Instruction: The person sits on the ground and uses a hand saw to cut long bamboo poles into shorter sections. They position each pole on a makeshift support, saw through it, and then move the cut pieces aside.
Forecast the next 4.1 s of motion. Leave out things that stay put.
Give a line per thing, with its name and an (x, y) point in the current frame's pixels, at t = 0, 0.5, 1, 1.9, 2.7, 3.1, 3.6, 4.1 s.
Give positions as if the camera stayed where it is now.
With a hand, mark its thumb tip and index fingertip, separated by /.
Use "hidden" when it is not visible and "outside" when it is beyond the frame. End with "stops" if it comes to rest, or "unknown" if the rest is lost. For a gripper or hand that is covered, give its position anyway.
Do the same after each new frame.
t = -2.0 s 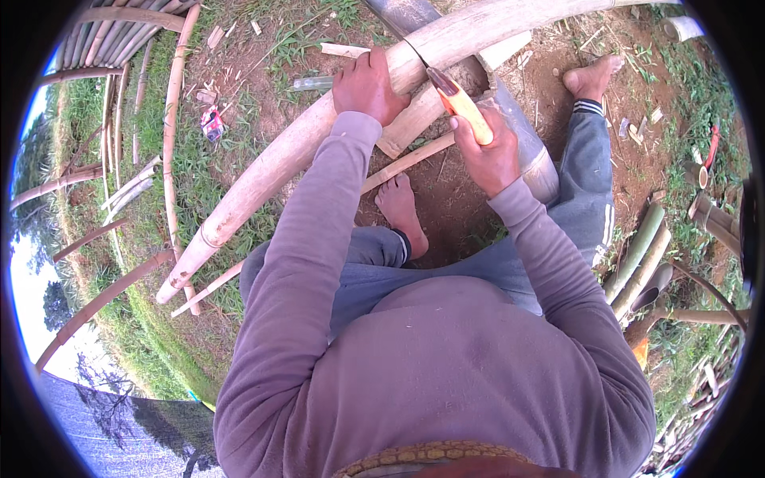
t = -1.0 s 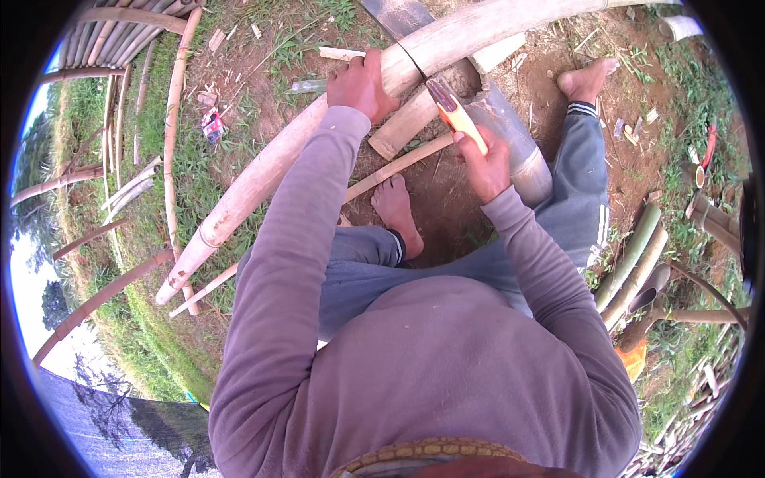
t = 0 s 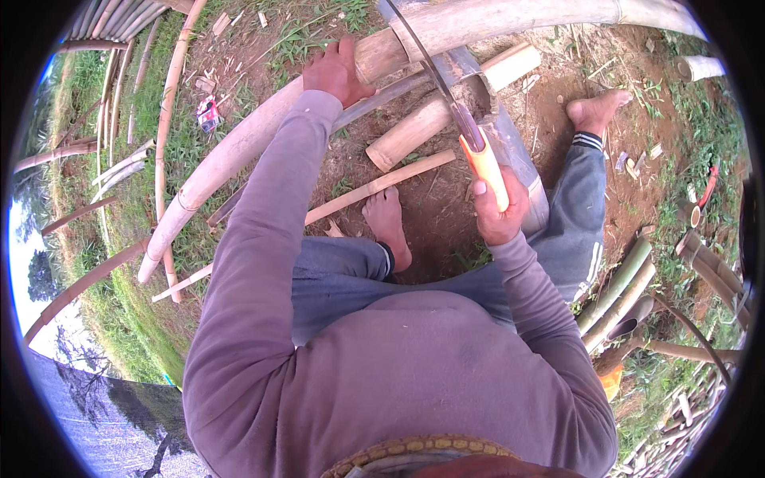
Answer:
hand saw with orange handle: (454, 105) (426, 90) (451, 133) (456, 143) (434, 211) stops
short thick bamboo section: (233, 153) (226, 158) (225, 160) (229, 186) (236, 222) (261, 213) (240, 290) (267, 372)
left hand: (372, 89)/(348, 42) (373, 89)/(355, 47) (369, 88)/(351, 46) (375, 127)/(372, 89) (192, 240)/(205, 216) (206, 243)/(215, 223) (218, 336)/(229, 315) (266, 402)/(279, 386)
right hand: (472, 180)/(479, 174) (433, 145)/(446, 143) (456, 188)/(465, 180) (470, 195)/(487, 173) (481, 139)/(471, 115) (499, 101)/(491, 96) (348, 66)/(363, 61) (217, 260)/(239, 226)

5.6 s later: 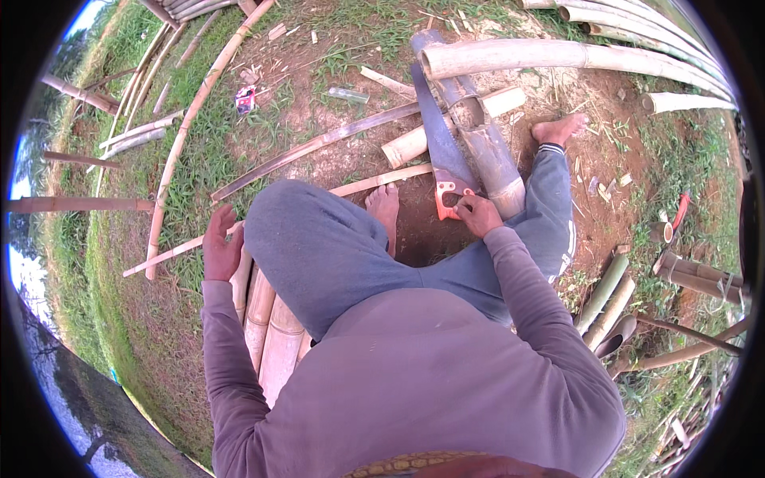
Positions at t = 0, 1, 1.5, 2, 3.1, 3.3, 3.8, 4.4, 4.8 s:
long thick bamboo pole: (586, 56) (590, 53) (395, 74) (390, 76) (310, 107) stops
thin bamboo measuring strip: (341, 190) (341, 190) (341, 190) (341, 190) (254, 226) (255, 212) (273, 171) (276, 157) (283, 150)
left hand: (252, 226)/(231, 205) (448, 92)/(448, 50) (180, 236)/(158, 208) (181, 187)/(197, 169) (302, 214)/(302, 203) (302, 194)/(302, 187) (349, 155)/(334, 143) (369, 142)/(351, 129) (385, 127)/(365, 118)
right hand: (456, 208)/(459, 208) (469, 192)/(470, 196) (557, 70)/(530, 62) (304, 175)/(307, 166) (392, 195)/(386, 177) (403, 171)/(394, 151) (450, 127)/(442, 108) (471, 114)/(465, 96) (482, 99)/(478, 84)

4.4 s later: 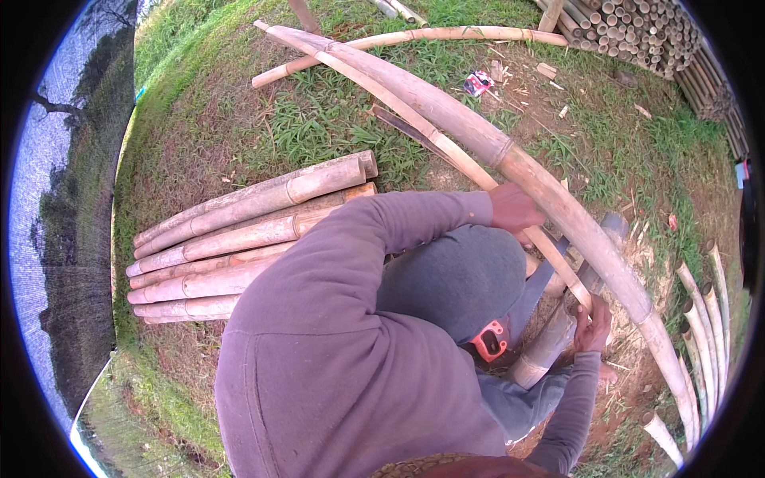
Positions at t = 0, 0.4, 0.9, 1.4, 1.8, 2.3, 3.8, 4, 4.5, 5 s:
hand saw with orange handle: (524, 306) (524, 306) (524, 306) (524, 306) (561, 307) (546, 323) (658, 370) (657, 365) (648, 366) (662, 372)
long thick bamboo pole: (532, 179) (532, 179) (532, 179) (532, 179) (601, 251) (601, 249) stops
thin bamboo measuring strip: (448, 147) (458, 149) (459, 153) (468, 158) (476, 158) (484, 150) (545, 204) (545, 205) (552, 210) (554, 214)
left hand: (524, 247)/(526, 224) (542, 252)/(539, 228) (549, 252)/(544, 228) (555, 232)/(563, 217) (548, 224)/(561, 212) (548, 216)/(562, 207) stops
right hand: (581, 307)/(593, 294) (596, 308)/(606, 297) (600, 304)/(609, 292) (605, 287)/(617, 276) (503, 333)/(511, 326) (473, 343)/(485, 341) (578, 366)/(593, 363) (577, 365)/(591, 361) (567, 374)/(583, 371) (584, 364)/(596, 360)

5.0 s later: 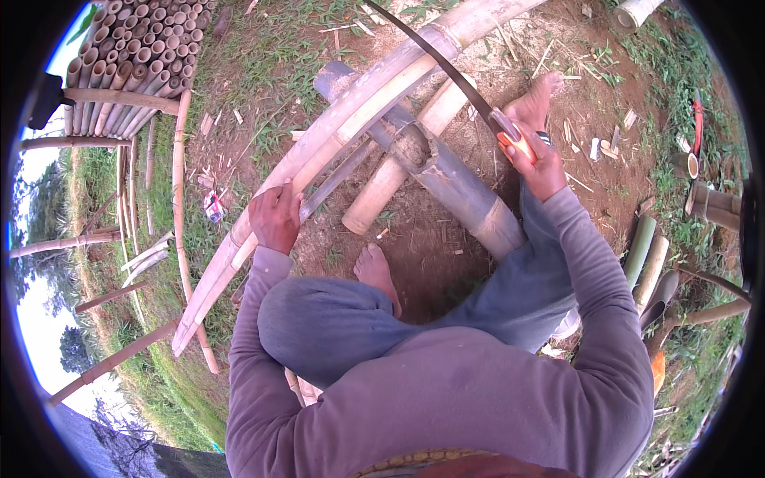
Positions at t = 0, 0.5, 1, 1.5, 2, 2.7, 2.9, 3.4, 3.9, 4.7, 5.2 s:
hand saw with orange handle: (460, 81) (543, 118) (514, 141) (397, 168) (352, 195) (350, 179) (335, 176) (339, 170) (354, 187) (305, 151) (315, 185)
long thick bamboo pole: (359, 96) (346, 116) (374, 101) (340, 150) (324, 142) (344, 119) (344, 122) (340, 127) (340, 131) (337, 128) (322, 144)
thin bamboo measuring strip: (302, 179) (251, 333) stops
left hand: (298, 197)/(290, 179) (324, 269)/(314, 249) (316, 190)/(294, 145) (277, 244)/(258, 207) (273, 236)/(253, 203) (338, 112)/(323, 107) (340, 111)/(326, 111) (339, 112)/(326, 113) (342, 114)/(322, 114) (321, 144)/(297, 118) (279, 224)/(257, 193)
right hand: (507, 143)/(509, 118) (563, 188)/(570, 165) (541, 212)/(549, 181) (470, 219)/(475, 177) (434, 252)/(443, 192) (429, 235)/(444, 213) (415, 232)/(430, 192) (409, 229)/(419, 189) (429, 235)/(432, 200) (378, 163)/(392, 138) (404, 207)/(414, 175)

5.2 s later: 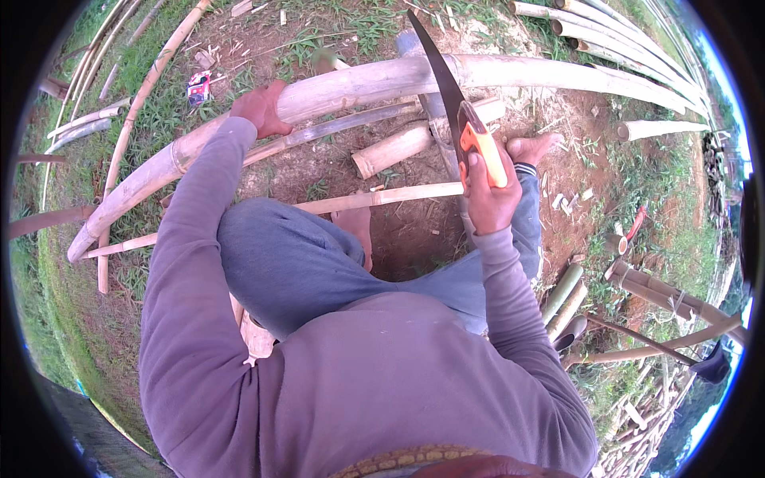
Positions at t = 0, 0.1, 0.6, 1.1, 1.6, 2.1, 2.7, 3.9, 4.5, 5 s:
hand saw with orange handle: (454, 102) (463, 142) (455, 128) (453, 114) (448, 94) (447, 84) (456, 120) (462, 150) (459, 141) (455, 141)
left hand: (288, 130)/(282, 88) (287, 130)/(281, 89) (285, 130)/(281, 89) (284, 126)/(282, 87) (285, 128)/(283, 88) (287, 126)/(284, 82) (289, 127)/(284, 85) (308, 127)/(300, 89) (305, 121)/(299, 85) (302, 122)/(300, 84)
right hand: (475, 161)/(485, 145) (484, 211)/(496, 189) (479, 195)/(490, 176) (477, 172)/(485, 157) (469, 154)/(479, 138) (469, 136)/(477, 123) (480, 187)/(488, 175) (487, 221)/(488, 221) (477, 217)/(478, 215) (470, 215)/(470, 217)

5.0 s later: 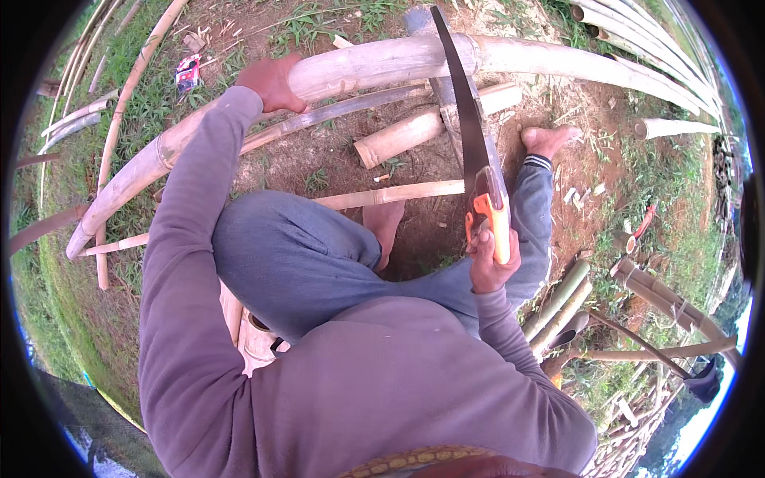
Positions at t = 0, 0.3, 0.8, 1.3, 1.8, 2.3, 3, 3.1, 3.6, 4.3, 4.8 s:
hand saw with orange handle: (472, 137) (463, 63) (471, 81) (473, 84) (480, 113) (493, 155) (475, 97) (475, 98) (489, 160) (480, 109) (482, 120)
long thick bamboo pole: (371, 63) (379, 61) (392, 71) (399, 72) (394, 79) stops
left hand: (301, 109)/(299, 66) (303, 108)/(299, 61) (371, 107)/(363, 60) (370, 103)/(367, 62) stops
right hand: (485, 221)/(484, 222) (476, 111)/(479, 113) (492, 139)/(501, 122) (499, 151)/(511, 132) (509, 171)/(516, 151) (528, 240)/(534, 214) (499, 153)/(511, 133) (498, 156)/(508, 135) (507, 226)/(522, 202) (502, 160)/(511, 142) (504, 174)/(514, 153)

